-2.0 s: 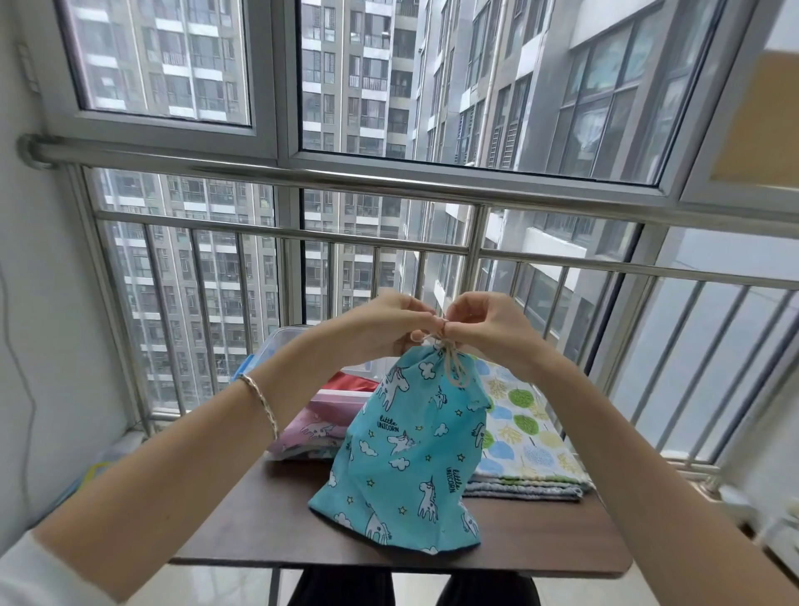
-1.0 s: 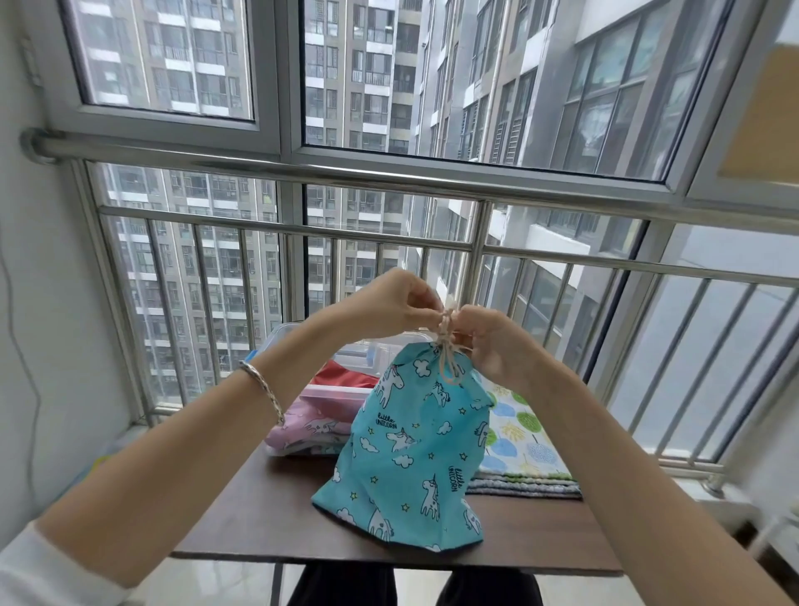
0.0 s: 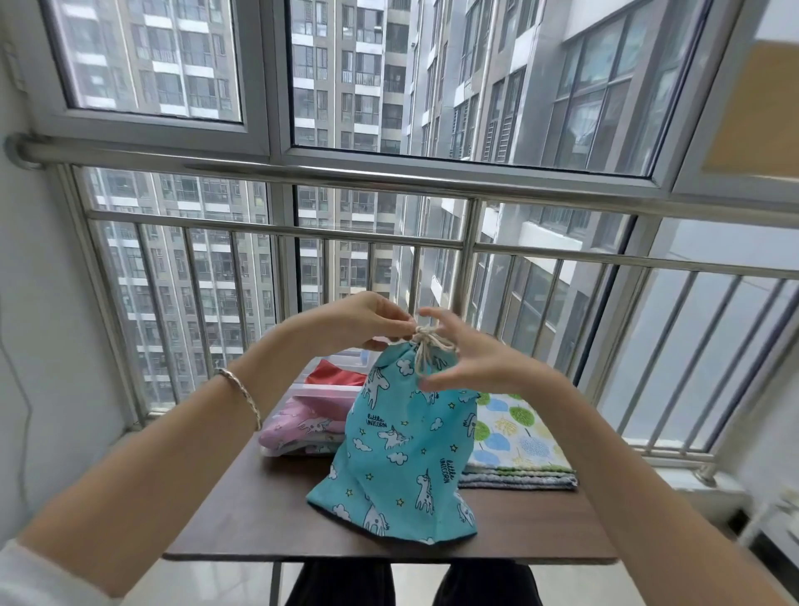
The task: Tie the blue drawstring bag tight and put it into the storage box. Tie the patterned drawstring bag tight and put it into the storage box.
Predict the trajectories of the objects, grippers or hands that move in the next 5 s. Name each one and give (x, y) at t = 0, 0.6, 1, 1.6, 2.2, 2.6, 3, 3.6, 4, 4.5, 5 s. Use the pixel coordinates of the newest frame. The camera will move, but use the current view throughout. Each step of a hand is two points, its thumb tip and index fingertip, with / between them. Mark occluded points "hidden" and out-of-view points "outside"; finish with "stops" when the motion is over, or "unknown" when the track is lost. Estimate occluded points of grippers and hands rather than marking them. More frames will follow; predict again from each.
blue unicorn drawstring bag: (404, 447) (405, 300) (336, 243) (343, 346) (338, 364) stops
tree-patterned drawstring bag: (513, 431) (513, 431) (513, 431) (513, 431) (513, 431) (513, 431) (513, 431) (513, 431) (554, 400) (533, 305) (560, 344)
left hand: (414, 332)/(414, 343) (317, 286)/(367, 339) (344, 295)/(377, 315) (298, 366)/(289, 346) (305, 382)/(324, 380) (314, 382)/(303, 379) (369, 332)/(367, 333) (462, 456)/(468, 447) (482, 398)/(474, 383) (495, 281)/(499, 288) (524, 238)/(523, 251)
right hand: (417, 385)/(412, 329) (444, 159)/(431, 167) (434, 147)/(422, 142) (423, 350)/(424, 342) (378, 385)/(379, 373) (384, 387)/(384, 382) (416, 295)/(406, 294) (541, 474)/(527, 461) (552, 443)/(546, 432) (534, 280)/(523, 271) (596, 230)/(587, 231)

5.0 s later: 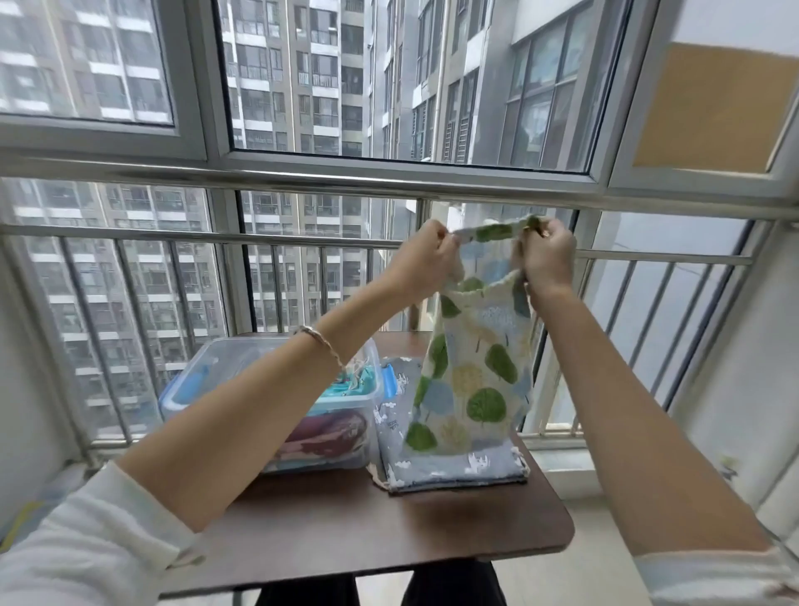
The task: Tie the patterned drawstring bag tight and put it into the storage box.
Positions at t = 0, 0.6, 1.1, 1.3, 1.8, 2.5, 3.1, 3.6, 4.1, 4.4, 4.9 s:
tree-patterned drawstring bag: (474, 344) (353, 411) (345, 429) (346, 432) (342, 435) (344, 429) (345, 423) (355, 439) (346, 429) stops
left hand: (456, 237)/(456, 250) (318, 286)/(298, 317) (238, 258)/(247, 281) (272, 218)/(293, 230) (381, 251)/(388, 302) (368, 303)/(369, 318) (369, 286)/(370, 306) (331, 309)/(338, 303) (388, 268)/(388, 300) (399, 292)/(392, 306) (378, 294)/(378, 314)
right hand: (527, 226)/(519, 228) (449, 303)/(481, 329) (479, 297)/(490, 316) (457, 253)/(422, 257) (342, 287)/(343, 313) (372, 312)/(356, 300) (398, 240)/(379, 264) (377, 329)/(390, 342) (361, 299)/(361, 319) (374, 293)/(371, 304) (381, 316)/(387, 299)

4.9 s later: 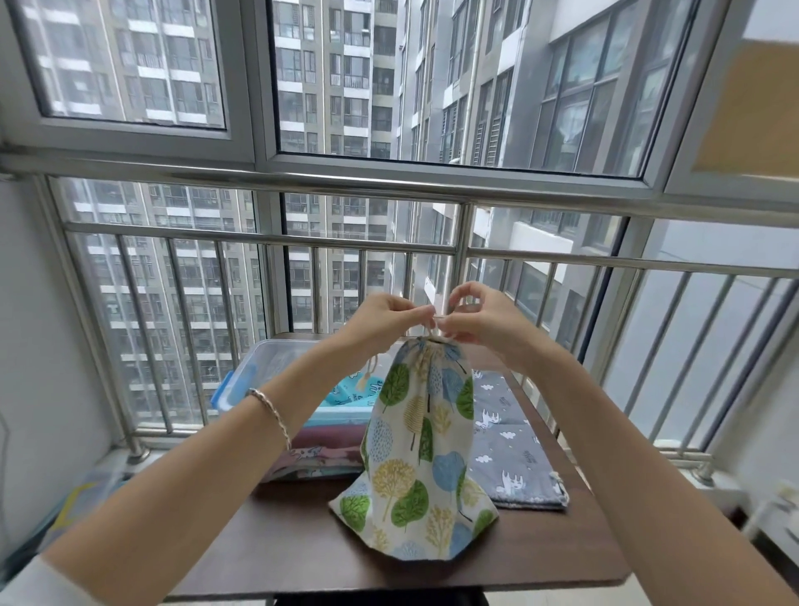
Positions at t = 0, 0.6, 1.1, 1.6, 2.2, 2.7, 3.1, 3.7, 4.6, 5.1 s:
tree-patterned drawstring bag: (417, 450) (419, 450) (422, 449) (423, 436) (414, 473) (414, 471) stops
left hand: (434, 305)/(432, 325) (447, 304)/(449, 325) (458, 303)/(454, 325) (409, 311)/(410, 322) (427, 318)/(434, 311) (428, 323)/(433, 290) (438, 322)/(446, 290) (435, 321)/(446, 287) (438, 343)/(435, 341) (435, 339)/(438, 347)
right hand: (436, 327)/(441, 310) (447, 318)/(459, 299) (453, 304)/(462, 317) (482, 322)/(482, 331) (419, 364)/(451, 373) (426, 368)/(439, 376) (428, 374)/(441, 382) (416, 342)/(411, 345) (440, 345)/(445, 352) (438, 338)/(438, 340)

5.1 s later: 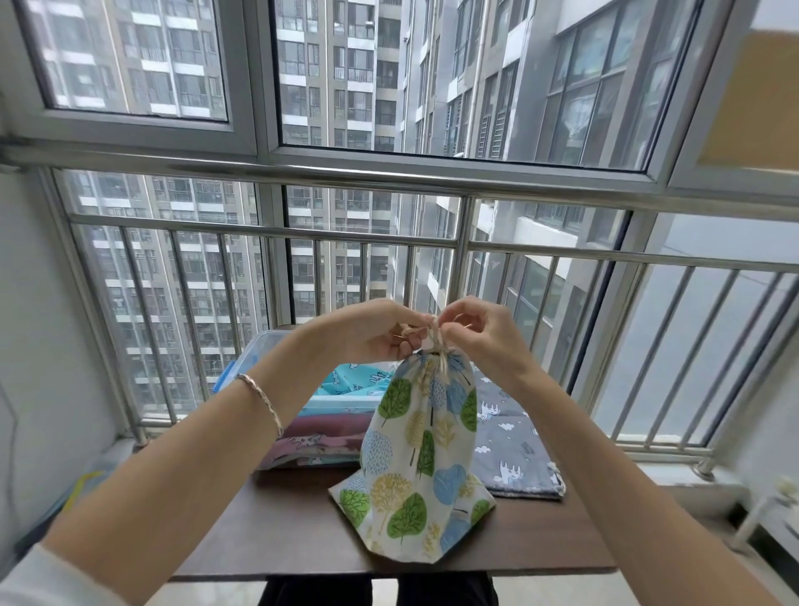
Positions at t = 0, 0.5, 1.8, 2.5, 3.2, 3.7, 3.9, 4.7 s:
tree-patterned drawstring bag: (417, 456) (411, 455) (350, 258) (340, 358) (331, 372) (339, 374) (330, 375) (314, 379)
left hand: (434, 329)/(436, 337) (399, 342)/(402, 353) (326, 310)/(338, 307) (302, 351)/(305, 327) (300, 383)/(315, 371) (306, 379)/(321, 387) (297, 393)/(295, 373) (463, 415)/(460, 422)
right hand: (437, 328)/(437, 330) (470, 331)/(466, 343) (437, 146)/(430, 150) (415, 359)/(388, 341) (383, 390)/(372, 388) (400, 385)/(387, 392) (397, 385)/(394, 393) (503, 381)/(483, 384)

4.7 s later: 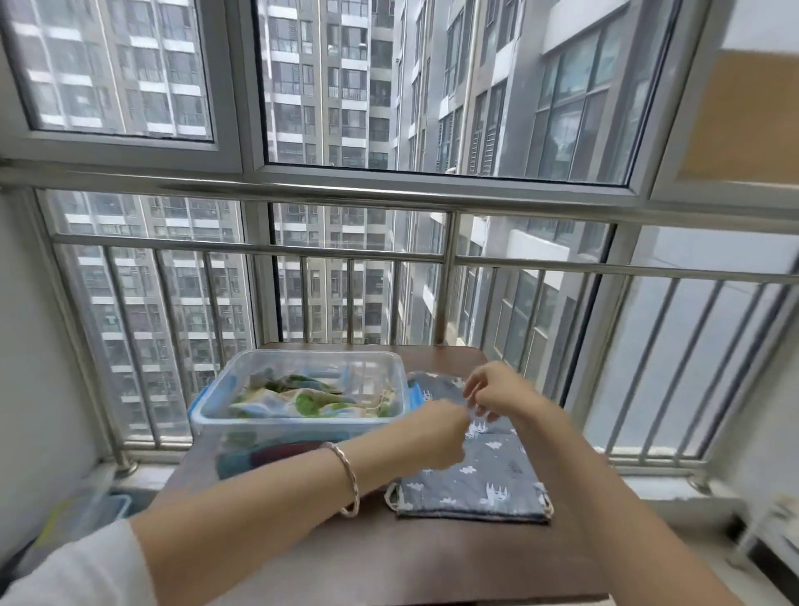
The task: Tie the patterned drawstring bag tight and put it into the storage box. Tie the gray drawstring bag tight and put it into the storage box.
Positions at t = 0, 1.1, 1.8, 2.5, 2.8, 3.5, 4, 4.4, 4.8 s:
gray unicorn drawstring bag: (474, 466) (500, 412) (406, 431) (387, 456) (388, 460) (391, 463) (395, 456) stops
left hand: (445, 436)/(442, 444) (472, 375)/(476, 388) (325, 265)/(308, 295) (279, 243)/(294, 250) (329, 190)/(366, 192) (405, 267)/(421, 321) (412, 313)/(405, 338) (406, 300)/(407, 327) (355, 299)/(367, 314)
right hand: (488, 399)/(468, 403) (580, 351)/(564, 357) (513, 288)/(513, 308) (485, 287)/(469, 295) (408, 278)/(390, 297) (389, 289)/(388, 320) (420, 326)/(422, 323) (396, 329)/(392, 315) (493, 271)/(489, 297)

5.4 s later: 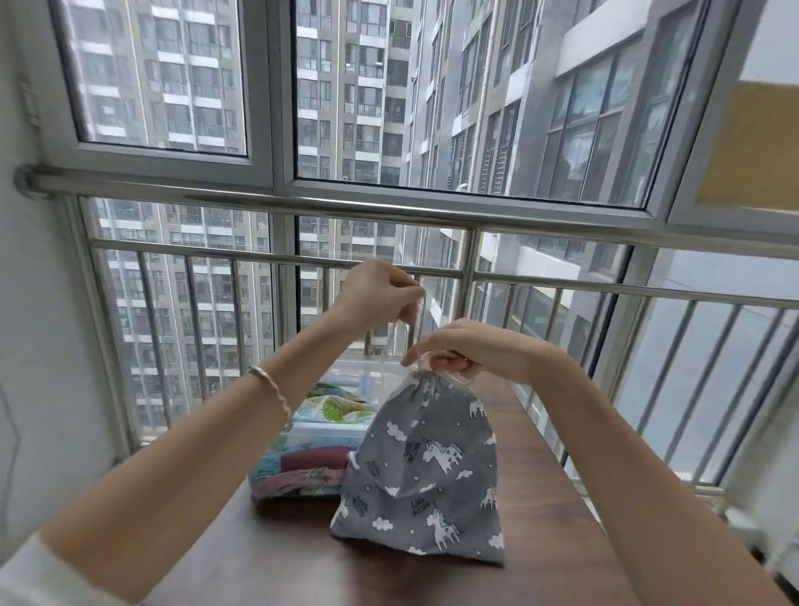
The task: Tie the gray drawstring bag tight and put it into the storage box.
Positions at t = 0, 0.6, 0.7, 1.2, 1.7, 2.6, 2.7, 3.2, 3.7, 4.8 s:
left hand: (422, 288)/(421, 297) (433, 333)/(437, 348) (408, 337)/(416, 352) (444, 345)/(443, 359) (441, 347)/(436, 361) (445, 340)/(440, 356) (435, 343)/(431, 355) (425, 347)/(426, 341) (438, 359)/(445, 342) (441, 354)/(436, 357)
right hand: (413, 348)/(405, 370) (442, 320)/(432, 336) (449, 315)/(438, 333) (433, 341)/(431, 340) (438, 347)/(432, 338) (441, 334)/(441, 343) (461, 335)/(457, 343) (437, 355)/(448, 378) (432, 382)/(430, 386) (440, 368)/(436, 371)

